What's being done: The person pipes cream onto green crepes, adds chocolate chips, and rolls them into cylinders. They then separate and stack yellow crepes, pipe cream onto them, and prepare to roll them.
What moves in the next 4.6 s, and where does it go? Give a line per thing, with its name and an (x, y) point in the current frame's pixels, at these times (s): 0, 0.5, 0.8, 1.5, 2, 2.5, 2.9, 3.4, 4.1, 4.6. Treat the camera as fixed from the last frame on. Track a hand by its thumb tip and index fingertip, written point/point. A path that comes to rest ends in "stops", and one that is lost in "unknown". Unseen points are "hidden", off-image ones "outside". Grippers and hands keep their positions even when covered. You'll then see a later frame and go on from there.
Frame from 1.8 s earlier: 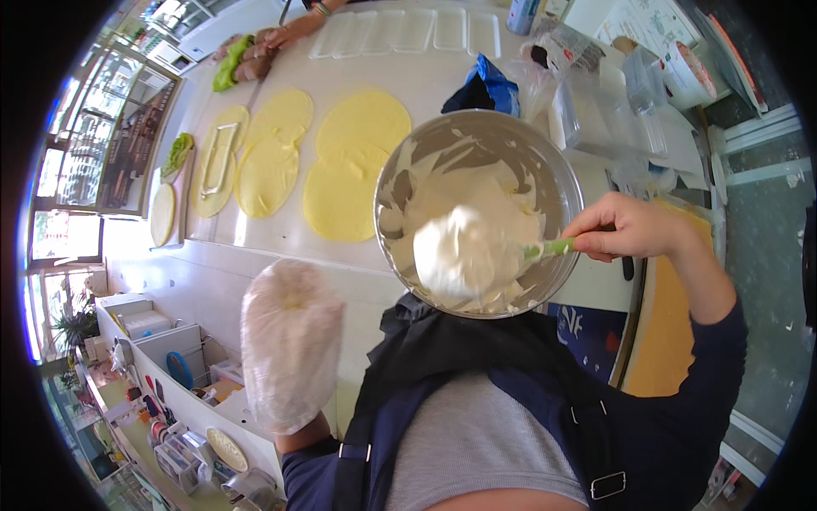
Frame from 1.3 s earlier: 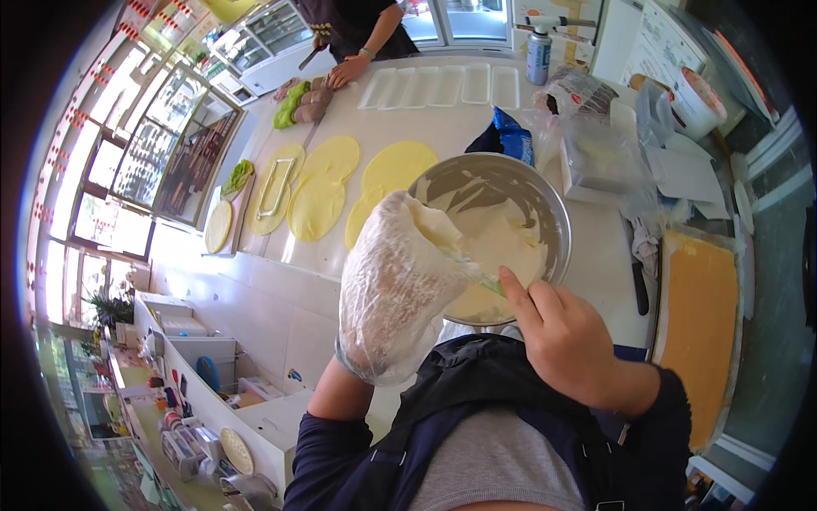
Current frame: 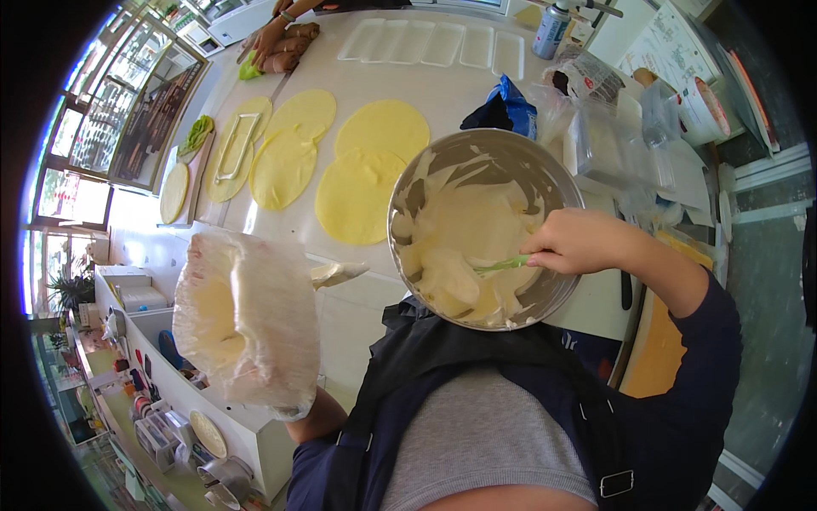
green-handled spatula: (492, 267) (479, 189) (450, 260) (518, 206) (497, 262) (435, 276) (485, 280) (561, 218) stops
clear plastic piping bag: (253, 319) (355, 281) (374, 246) (283, 291) (303, 301) (334, 263) (289, 272) (243, 318) (253, 306) (292, 219)
left hand: (277, 276)/(246, 246) (421, 256)/(331, 181) (443, 241)/(354, 154) (334, 252)/(209, 220) (282, 240)/(237, 224) (410, 242)/(276, 184) (359, 236)/(211, 215) (253, 315)/(192, 271) (241, 314)/(208, 242) (123, 269)/(112, 175)
right hand: (533, 263)/(537, 261) (557, 274)/(534, 226) (544, 330)/(513, 287) (574, 239)/(566, 227) (571, 259)/(544, 252) (539, 333)/(492, 290) (578, 326)/(545, 287) (325, 286)/(302, 303) (346, 290)/(328, 301) (377, 176)/(331, 111)

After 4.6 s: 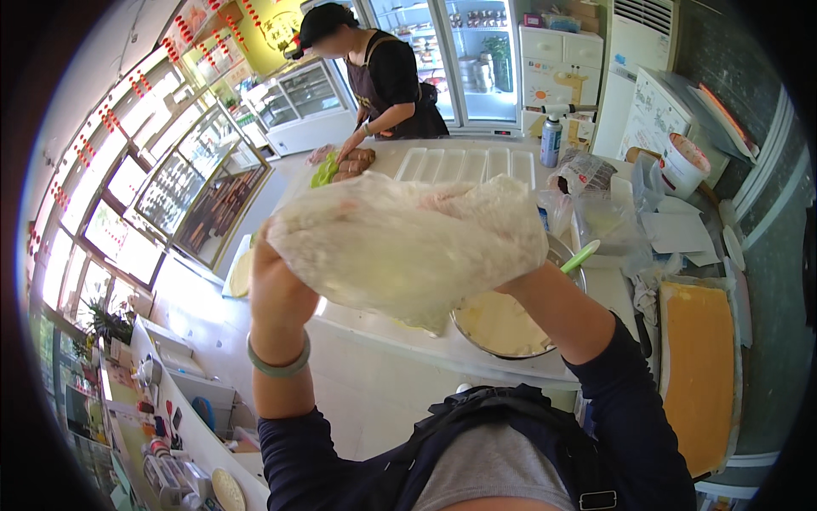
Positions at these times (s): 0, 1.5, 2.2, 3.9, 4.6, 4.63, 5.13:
clear plastic piping bag: (406, 249) (533, 160) (529, 180) (574, 201) (611, 240) (615, 245) (570, 335)
left hand: (311, 245)/(326, 199) (503, 137)/(534, 99) (538, 156)/(555, 141) (571, 250)/(559, 165) (619, 291)/(610, 204) (631, 299)/(620, 208) (560, 383)/(577, 317)
right hand: (444, 236)/(418, 208) (599, 121)/(589, 97) (520, 173)/(508, 151) (581, 157)/(558, 187) (636, 167)/(620, 214) (645, 170)/(629, 218) (530, 340)/(528, 325)

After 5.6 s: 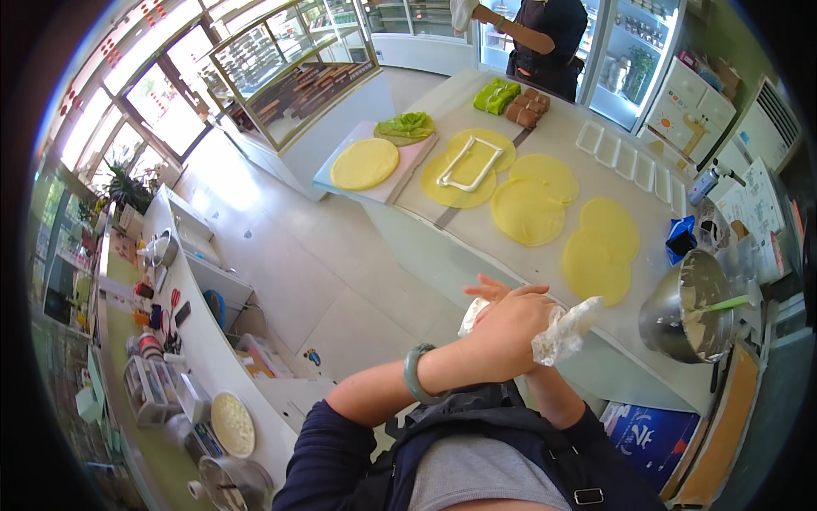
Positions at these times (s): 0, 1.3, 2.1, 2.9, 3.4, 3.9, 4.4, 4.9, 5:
clear plastic piping bag: (530, 327) (497, 157) (481, 177) (449, 104) (499, 182) (485, 181) (488, 189) (490, 194) (493, 183)
left hand: (556, 342)/(563, 322) (348, 173)/(369, 169) (352, 168)/(372, 168) (462, 81)/(473, 99) (418, 84)/(443, 71) (372, 123)/(389, 118) (370, 135)/(388, 134) (377, 151)/(396, 147) (391, 145)/(414, 138)
right hand: (485, 322)/(473, 302) (512, 153)/(504, 167) (506, 173)/(494, 187) (451, 101)/(456, 104) (520, 174)/(512, 179) (505, 174)/(495, 184) (507, 178)/(496, 189) (518, 181)/(505, 192) (525, 168)/(511, 178)

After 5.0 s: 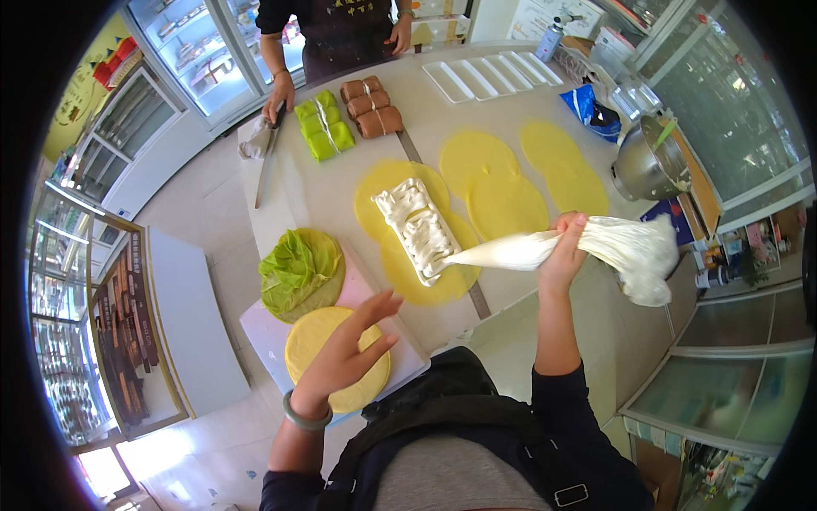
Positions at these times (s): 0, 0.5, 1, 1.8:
clear plastic piping bag: (546, 247) (583, 175) (572, 134) (569, 156)
left hand: (397, 334)/(399, 293) (622, 122)/(608, 169) (491, 151)/(477, 117) (443, 259)/(442, 234)
right hand: (570, 209)/(553, 225) (555, 168)/(541, 176) (582, 113)/(571, 128) (574, 136)/(569, 152)

